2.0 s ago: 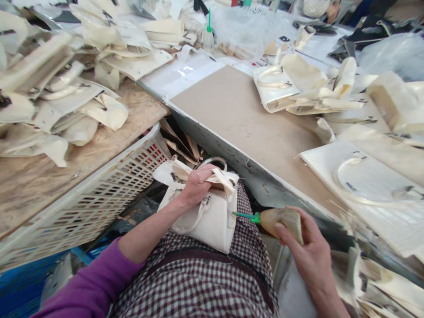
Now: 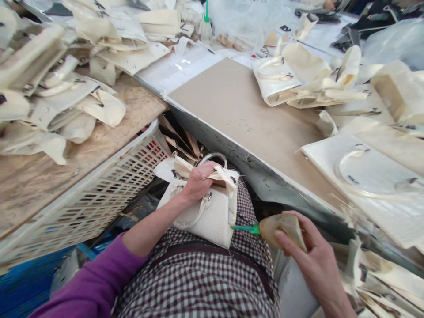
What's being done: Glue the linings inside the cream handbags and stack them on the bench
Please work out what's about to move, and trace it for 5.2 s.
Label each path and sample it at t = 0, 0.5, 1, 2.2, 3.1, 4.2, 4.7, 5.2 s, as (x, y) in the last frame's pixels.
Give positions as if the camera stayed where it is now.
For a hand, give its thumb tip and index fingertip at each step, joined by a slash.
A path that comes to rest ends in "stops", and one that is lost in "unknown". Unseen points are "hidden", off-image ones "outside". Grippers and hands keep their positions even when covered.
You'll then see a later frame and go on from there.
cream handbag with handles: (202, 204) (202, 203) (183, 149) (178, 197) (178, 199) stops
glue bottle with green nozzle: (280, 231) (280, 237) (342, 238) (259, 201) (262, 205) (257, 223) (259, 222) (260, 219)
left hand: (212, 176)/(222, 177) (213, 176)/(224, 177) (194, 141)/(195, 139) (184, 212)/(185, 220) (186, 217)/(187, 225) (188, 219)/(189, 225) (189, 217)/(190, 222) (189, 220)/(189, 226)
right hand: (278, 233)/(283, 218) (279, 233)/(281, 221) (349, 237)/(341, 230) (256, 199)/(264, 191) (259, 203)/(268, 195) (255, 218)/(256, 212) (257, 216)/(259, 212) (258, 214)/(263, 209)

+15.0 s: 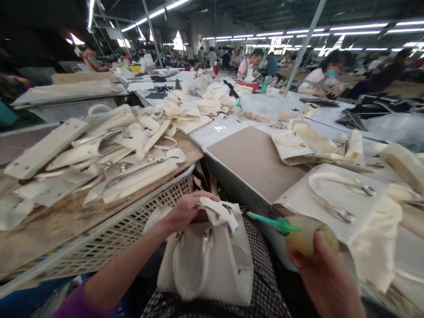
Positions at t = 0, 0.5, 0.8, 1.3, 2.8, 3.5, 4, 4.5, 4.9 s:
cream handbag with handles and white label: (205, 254) (203, 252) (206, 251) (209, 249) (210, 246) (212, 247) stops
glue bottle with green nozzle: (308, 236) (305, 277) (292, 266) (295, 262) (294, 268) (292, 286) (293, 303) (295, 277) (290, 295)
left hand: (212, 207)/(217, 205) (222, 218)/(225, 222) (220, 221)/(226, 222) (223, 219)/(228, 220) (224, 219)/(230, 219) (226, 221)/(231, 220) stops
right hand: (312, 231)/(304, 224) (300, 275)/(307, 259) (287, 258)/(296, 251) (288, 259)/(293, 238) (289, 261)/(299, 252) (286, 280)/(295, 267) (286, 294)/(292, 277) (290, 271)/(301, 261) (286, 288)/(291, 273)

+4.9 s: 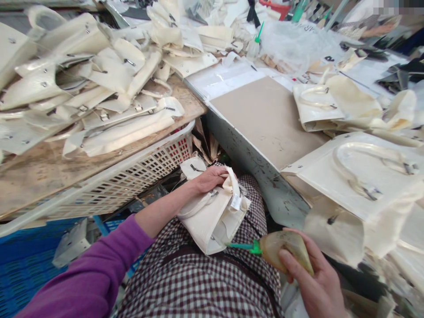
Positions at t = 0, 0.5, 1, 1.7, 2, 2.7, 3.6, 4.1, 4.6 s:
cream handbag with handles and white label: (212, 209) (199, 172) (180, 226) (171, 241) (170, 243) (171, 241) (188, 176) (187, 206) (188, 214)
glue bottle with green nozzle: (284, 252) (325, 245) (287, 244) (264, 231) (264, 237) (265, 231) (305, 228) (286, 237) (272, 223)
left hand: (229, 185)/(235, 185) (211, 168)/(218, 160) (183, 232)/(185, 236) (169, 249)/(170, 253) (167, 250)/(169, 255) (169, 249)/(171, 252) (177, 163)/(179, 161) (186, 224)/(185, 224) (185, 240)/(186, 238)
right hand: (284, 248)/(287, 234) (329, 243)/(330, 229) (286, 242)/(289, 230) (261, 231)/(267, 216) (261, 235)/(265, 220) (261, 232)/(268, 217) (305, 229)/(306, 215) (288, 230)/(293, 226) (269, 220)/(279, 211)

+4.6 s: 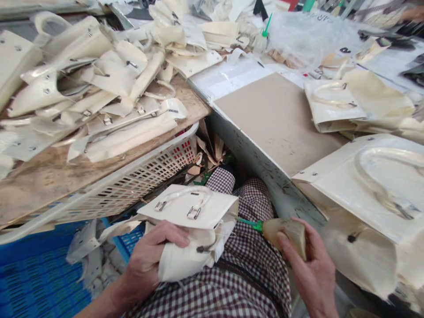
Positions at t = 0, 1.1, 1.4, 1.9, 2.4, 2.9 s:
cream handbag with handles and white label: (191, 225) (195, 218) stops
glue bottle with green nozzle: (283, 236) (277, 254) (280, 252) (276, 256) (285, 239) (278, 245)
left hand: (187, 255)/(188, 254) (193, 238)/(192, 232) (194, 237)/(193, 233) (194, 236)/(192, 231) (196, 235)/(194, 232) (196, 238)/(194, 239)
right hand: (280, 233)/(290, 221) (277, 246)/(276, 236) (278, 245)/(279, 235) (276, 248)/(277, 238) (283, 234)/(291, 227) (279, 237)/(279, 230)

